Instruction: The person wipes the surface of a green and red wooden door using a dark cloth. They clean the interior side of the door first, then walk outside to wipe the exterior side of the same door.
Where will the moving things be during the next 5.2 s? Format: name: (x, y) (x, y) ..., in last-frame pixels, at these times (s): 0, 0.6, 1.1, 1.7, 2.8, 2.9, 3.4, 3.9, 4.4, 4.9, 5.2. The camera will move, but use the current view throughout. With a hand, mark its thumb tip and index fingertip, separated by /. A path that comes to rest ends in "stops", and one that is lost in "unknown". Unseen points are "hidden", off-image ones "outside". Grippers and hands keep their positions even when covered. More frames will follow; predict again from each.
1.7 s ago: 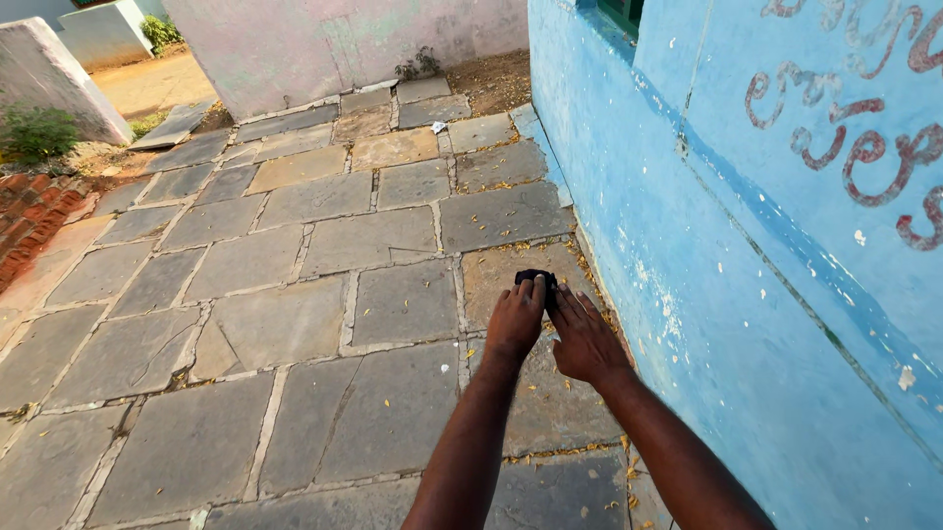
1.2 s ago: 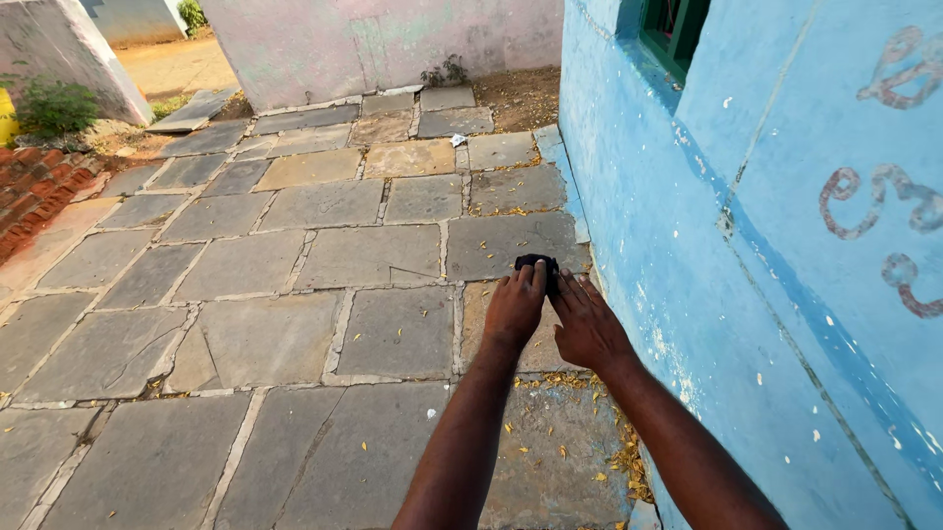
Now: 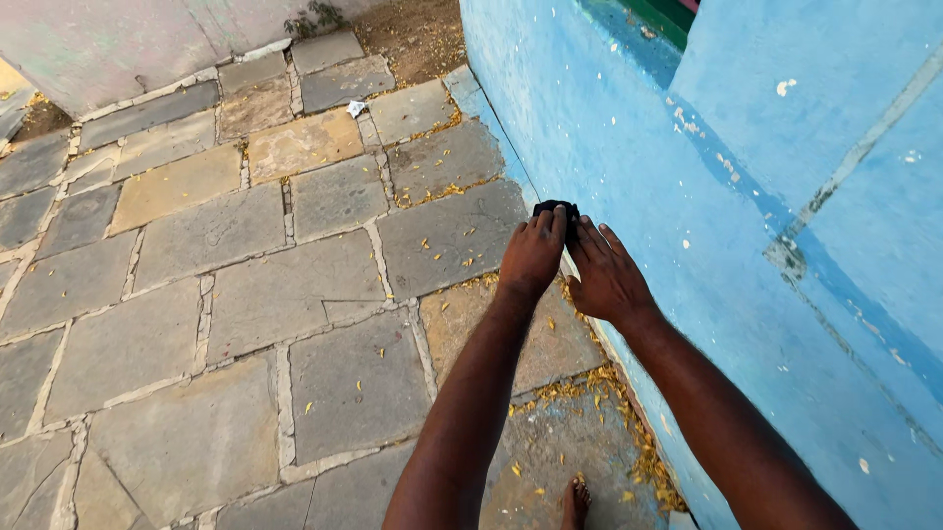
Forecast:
dark cloth: (557, 215) (569, 96) (595, 26) (666, 1) (718, 14) (716, 17) (722, 16) (728, 6) (732, 4) (720, 10) outside
left hand: (554, 236)/(556, 207) (561, 128)/(564, 91) (581, 57)/(588, 18) (658, 14)/outside (713, 16)/(729, 9) (713, 11)/(725, 8) (721, 13)/(733, 11) (723, 14)/(740, 11) (730, 14)/(748, 9) (714, 8)/(730, 0) (709, 3)/outside
right hand: (572, 281)/(569, 229) (577, 154)/(578, 111) (587, 79)/(596, 45) (656, 15)/outside (713, 25)/(722, 22) (708, 27)/(720, 24) (708, 27)/(728, 22) (697, 21)/outside (692, 19)/outside outside outside

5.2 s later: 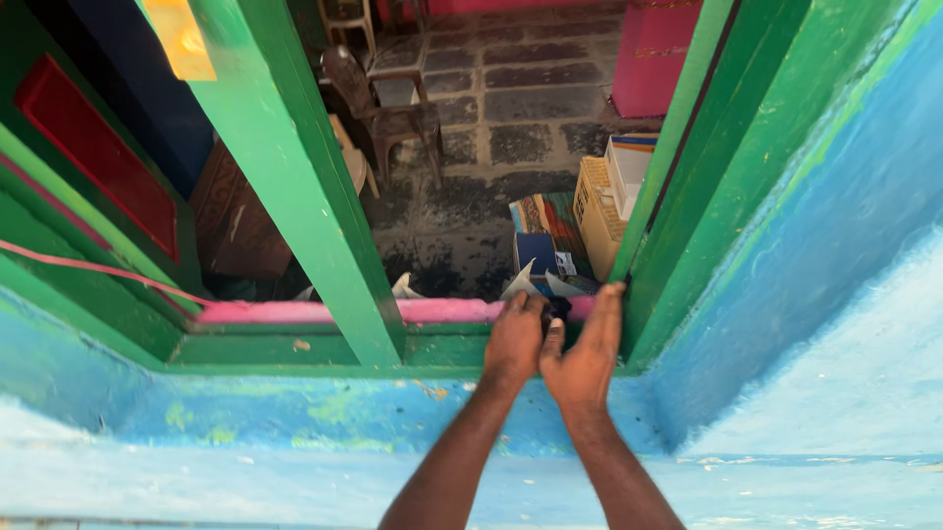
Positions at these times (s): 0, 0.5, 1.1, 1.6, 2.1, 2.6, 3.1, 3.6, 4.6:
dark cloth: (554, 309) (545, 313) (543, 311) (568, 268) hidden hidden hidden hidden hidden
green shutter with red panels: (667, 140) (667, 140) (667, 140) (667, 140) (667, 140) (667, 140) (666, 118) (652, 109) (597, 90)
left hand: (548, 323)/(543, 306) (543, 317)/(547, 306) (537, 318)/(542, 305) (557, 257)/(553, 262) (614, 195)/(634, 210) (621, 166)/(641, 193) (644, 180)/(652, 196) (624, 179)/(635, 193) (480, 131)/(469, 125)
right hand: (560, 323)/(609, 286) (562, 302)/(573, 286) (567, 302)/(571, 295) (573, 299)/(589, 288) (566, 305)/(579, 283) (557, 295)/(572, 299) (547, 296)/(567, 298) (554, 299)/(569, 295) (564, 307)/(566, 284)

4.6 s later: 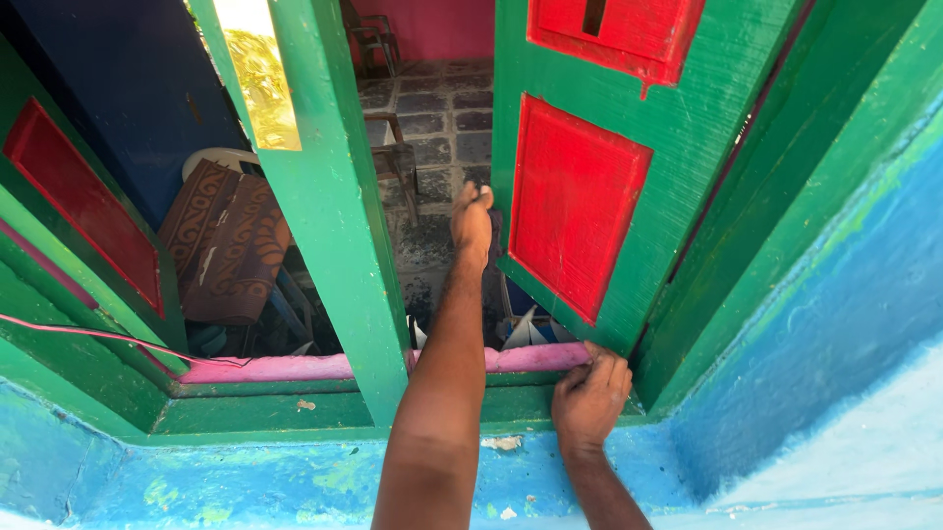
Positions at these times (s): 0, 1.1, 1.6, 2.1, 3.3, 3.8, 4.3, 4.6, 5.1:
dark cloth: hidden hidden hidden hidden (544, 338) (460, 314) (468, 317) (449, 309) (515, 324)
green shutter with red panels: (611, 155) (561, 188) (560, 186) (564, 186) (555, 187) (558, 183) (563, 183) (561, 186) (569, 182)
left hand: (487, 189)/(473, 182) (434, 253)/(410, 244) (437, 256)/(406, 250) (436, 267)/(411, 269) (543, 347)/(532, 331) (485, 315)/(466, 310) (483, 319)/(479, 318) (463, 310)/(453, 310) (511, 322)/(506, 320)
right hand: (588, 367)/(589, 344) (517, 353)/(514, 347) (532, 338)/(524, 336) (532, 333)/(529, 331) (574, 336)/(537, 324) (576, 330)/(533, 323) (580, 334)/(535, 327) (578, 333)/(532, 330) (582, 330)/(536, 323)

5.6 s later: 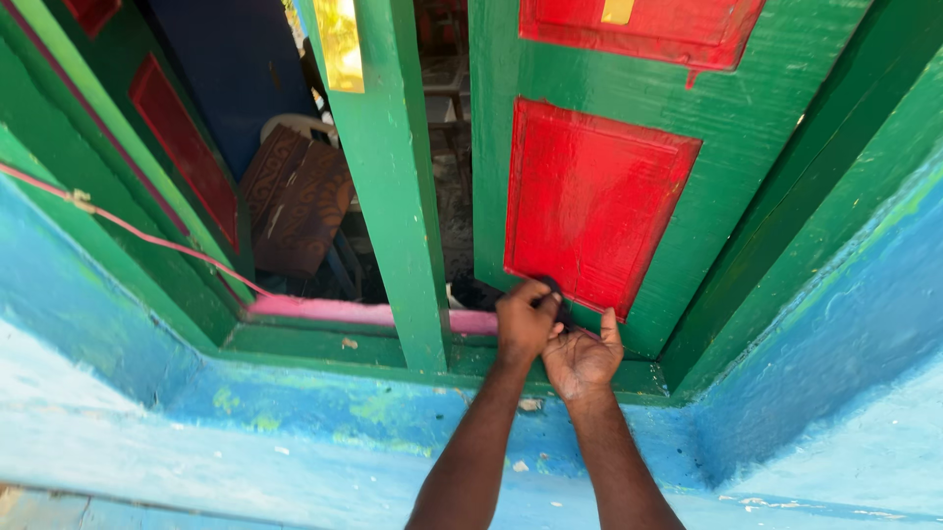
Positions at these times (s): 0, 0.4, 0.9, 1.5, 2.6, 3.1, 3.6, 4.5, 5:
dark cloth: (550, 294) (549, 294) (505, 275) (529, 285) (514, 290) (544, 296) (495, 274) (522, 283) (568, 296)
green shutter with red panels: (613, 150) (607, 155) (608, 160) (613, 169) (596, 208) (601, 206) (598, 203) (604, 202) (607, 199)
left hand: (549, 297)/(544, 293) (548, 300)/(544, 293) (518, 283)/(517, 277) (528, 286)/(519, 272) (514, 280)/(504, 274) (544, 296)/(540, 287) (511, 280)/(487, 265) (535, 282)/(525, 277) (561, 296)/(553, 287)

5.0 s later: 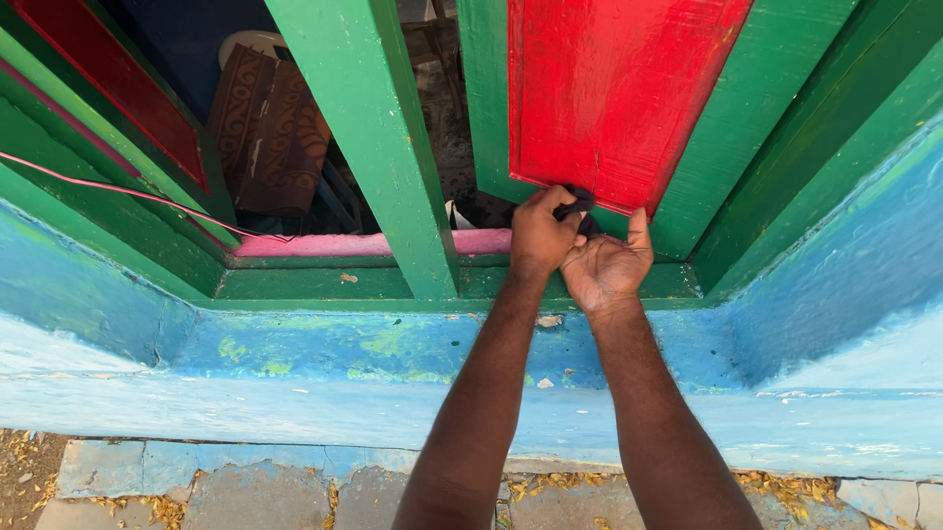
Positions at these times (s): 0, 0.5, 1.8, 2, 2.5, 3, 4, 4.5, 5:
dark cloth: (578, 205) (583, 205) (500, 181) (513, 183) (552, 194) (596, 206) (645, 232) (658, 184) (656, 207)
green shutter with red panels: (619, 85) (621, 82) (624, 69) (621, 70) (615, 74) (606, 66) (616, 55) stops
left hand: (570, 206)/(561, 197) (579, 209)/(575, 194) (519, 180)/(495, 174) (524, 185)/(507, 174) (561, 197)/(548, 186) (605, 213)/(591, 217) (638, 235)/(639, 221) (660, 197)/(660, 173) (647, 202)/(650, 193)
right hand: (645, 207)/(596, 191) (647, 204)/(600, 188) (645, 208)/(597, 201) (643, 209)/(593, 202) (644, 209)/(596, 191) (649, 227)/(586, 199) (644, 229)/(605, 200) (642, 232)/(591, 213) (631, 232)/(593, 210)

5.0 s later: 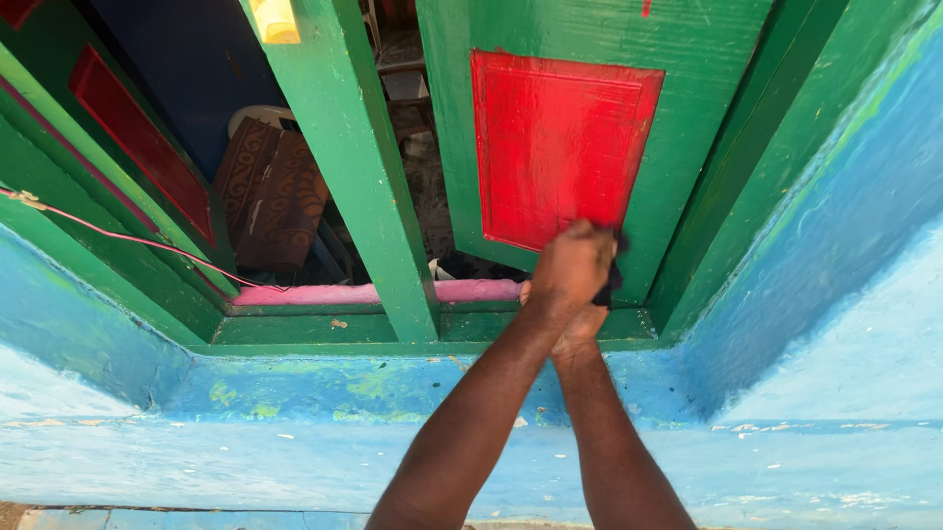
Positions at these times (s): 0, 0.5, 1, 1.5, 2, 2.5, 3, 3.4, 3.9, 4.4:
dark cloth: (613, 253) (611, 265) (615, 225) (632, 184) (615, 111) (588, 220) (594, 175) (627, 98) (578, 217) (578, 176)
green shutter with red panels: (572, 125) (573, 122) (566, 119) (563, 118) (562, 116) (563, 116) (564, 115) (569, 111) (579, 111) (578, 106)
left hand: (605, 248)/(607, 241) (604, 269)/(610, 248) (611, 242)/(617, 212) (629, 200)/(637, 168) (623, 145)/(623, 104) (577, 250)/(612, 205) (592, 206)/(618, 160) (620, 144)/(640, 96) (573, 244)/(596, 209) (568, 216)/(596, 168)
right hand: (598, 277)/(562, 258) (604, 267)/(576, 248) (605, 268)/(561, 256) (606, 270)/(553, 270) (612, 282)/(541, 262) (616, 279)/(547, 255) (618, 279)/(538, 261) (617, 279)/(536, 263) (620, 279)/(554, 258) (622, 276)/(562, 252)

